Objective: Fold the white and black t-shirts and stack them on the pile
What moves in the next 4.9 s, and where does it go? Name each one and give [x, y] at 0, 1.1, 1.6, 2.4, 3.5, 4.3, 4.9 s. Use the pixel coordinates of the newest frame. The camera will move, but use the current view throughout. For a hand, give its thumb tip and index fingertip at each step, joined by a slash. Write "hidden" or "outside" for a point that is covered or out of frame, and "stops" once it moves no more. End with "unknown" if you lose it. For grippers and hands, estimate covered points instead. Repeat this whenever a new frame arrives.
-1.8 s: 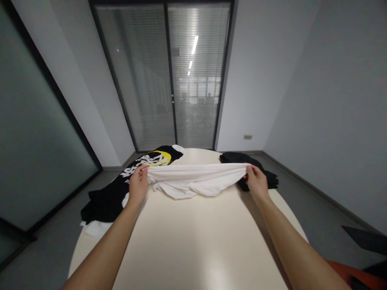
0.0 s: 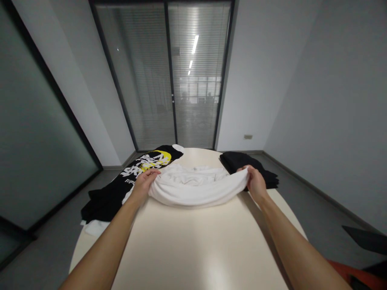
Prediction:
white t-shirt: [196, 187] [196, 196] [196, 203] [195, 204] [195, 203] [196, 205] [196, 212]
left hand: [159, 174]/[159, 173] [175, 209]/[171, 211] [178, 208]/[171, 214] [174, 225]/[177, 218] [171, 246]/[174, 229] [183, 238]/[184, 228] [181, 262]/[178, 242]

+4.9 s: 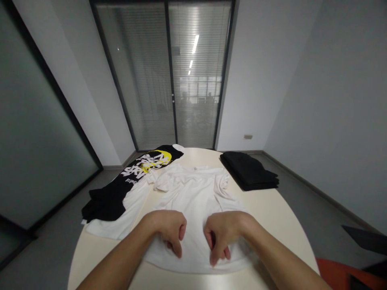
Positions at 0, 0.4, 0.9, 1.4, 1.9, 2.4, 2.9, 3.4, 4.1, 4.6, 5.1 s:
left hand: [180, 263]/[178, 242] [175, 187]/[174, 183] [171, 186]/[168, 176] [169, 190]/[162, 185] [155, 189]/[155, 185] [157, 189]/[156, 191] [161, 184]/[157, 190] [162, 181]/[161, 184] [157, 183]/[157, 188] [153, 181]/[153, 184] [153, 183]/[153, 181]
right hand: [211, 271]/[218, 254] [218, 184]/[219, 180] [232, 178]/[228, 173] [228, 180]/[232, 173] [236, 182]/[237, 176] [237, 187]/[233, 185] [237, 188]/[234, 187] [236, 184]/[234, 185] [237, 184]/[234, 184] [238, 182]/[236, 182] [238, 186]/[234, 182]

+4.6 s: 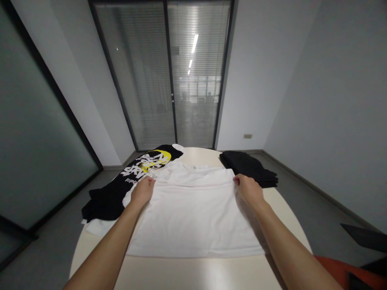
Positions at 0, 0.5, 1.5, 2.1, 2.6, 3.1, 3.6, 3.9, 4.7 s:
white t-shirt: [195, 211] [195, 210] [195, 209] [196, 210] [196, 210] [196, 210] [197, 210] [197, 211] [198, 219]
left hand: [153, 180]/[153, 183] [153, 182]/[153, 180] [154, 179]/[155, 180] [182, 211]/[184, 203] [179, 211]/[182, 213] [178, 210]/[181, 214] [185, 201]/[187, 198] [187, 201]/[190, 190] [190, 216]/[192, 197]
right hand: [237, 180]/[235, 180] [237, 184]/[234, 181] [236, 184]/[233, 180] [236, 184]/[233, 180] [236, 184]/[233, 181] [236, 184]/[234, 182] [212, 183]/[211, 183] [207, 187]/[205, 188] [208, 199]/[206, 193]

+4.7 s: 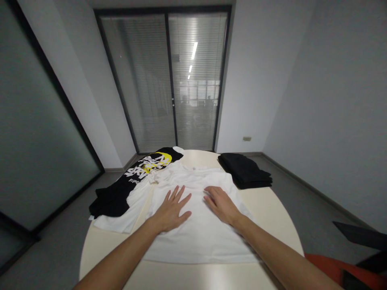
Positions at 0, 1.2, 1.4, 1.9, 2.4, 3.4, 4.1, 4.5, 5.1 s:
white t-shirt: [197, 216] [197, 217] [197, 218] [197, 221] [198, 228] [197, 223] [197, 219] [197, 223] [197, 223]
left hand: [190, 213]/[191, 195] [186, 182]/[188, 182] [187, 183]/[188, 182] [186, 190]/[189, 186] [188, 200]/[188, 188] [187, 183]/[183, 177] [180, 180]/[181, 175] [181, 187]/[178, 177] [183, 190]/[178, 181]
right hand: [206, 197]/[204, 192] [205, 182]/[205, 184] [206, 182]/[207, 186] [208, 187]/[207, 189] [209, 198]/[206, 188] [205, 195]/[206, 191] [213, 179]/[212, 182] [214, 184]/[212, 180] [213, 185]/[212, 182]

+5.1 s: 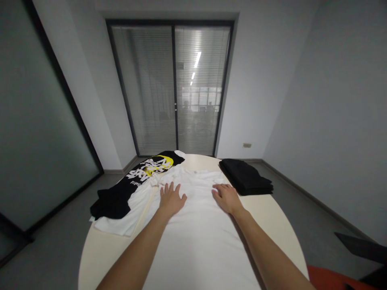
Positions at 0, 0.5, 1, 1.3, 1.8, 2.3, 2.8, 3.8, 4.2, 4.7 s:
white t-shirt: [198, 228] [200, 221] [198, 217] [199, 216] stops
left hand: [184, 195]/[179, 185] [186, 182]/[181, 180] [186, 184]/[182, 178] [187, 182]/[182, 176] [188, 184]/[183, 176] [188, 184]/[184, 178] [185, 183]/[180, 177] [193, 187]/[187, 178] [193, 188]/[189, 179] [194, 188]/[190, 180]
right hand: [214, 190]/[213, 187] [216, 177]/[218, 177] [217, 177]/[219, 179] [219, 171]/[220, 167] [218, 177]/[220, 171] [218, 175]/[220, 171] [228, 166]/[230, 160] [228, 170]/[224, 166] [231, 171]/[231, 165] [219, 168]/[215, 162]

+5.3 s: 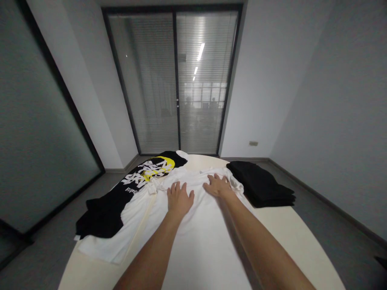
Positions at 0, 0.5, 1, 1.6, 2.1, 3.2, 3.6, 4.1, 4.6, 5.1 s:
white t-shirt: [201, 227] [196, 226] [198, 227] [200, 223] [202, 227] [201, 218] [203, 220] [204, 225] stops
left hand: [191, 191]/[185, 184] [180, 189]/[174, 181] [184, 180]/[181, 174] [190, 178]/[187, 172] [194, 185]/[188, 178] stops
right hand: [205, 184]/[208, 176] [210, 182]/[213, 177] [209, 184]/[214, 177] [208, 185]/[212, 177] [210, 183]/[216, 178] [214, 168]/[214, 167] [221, 172]/[222, 169] [240, 175]/[237, 175] [232, 179]/[236, 174] [247, 170]/[245, 168]

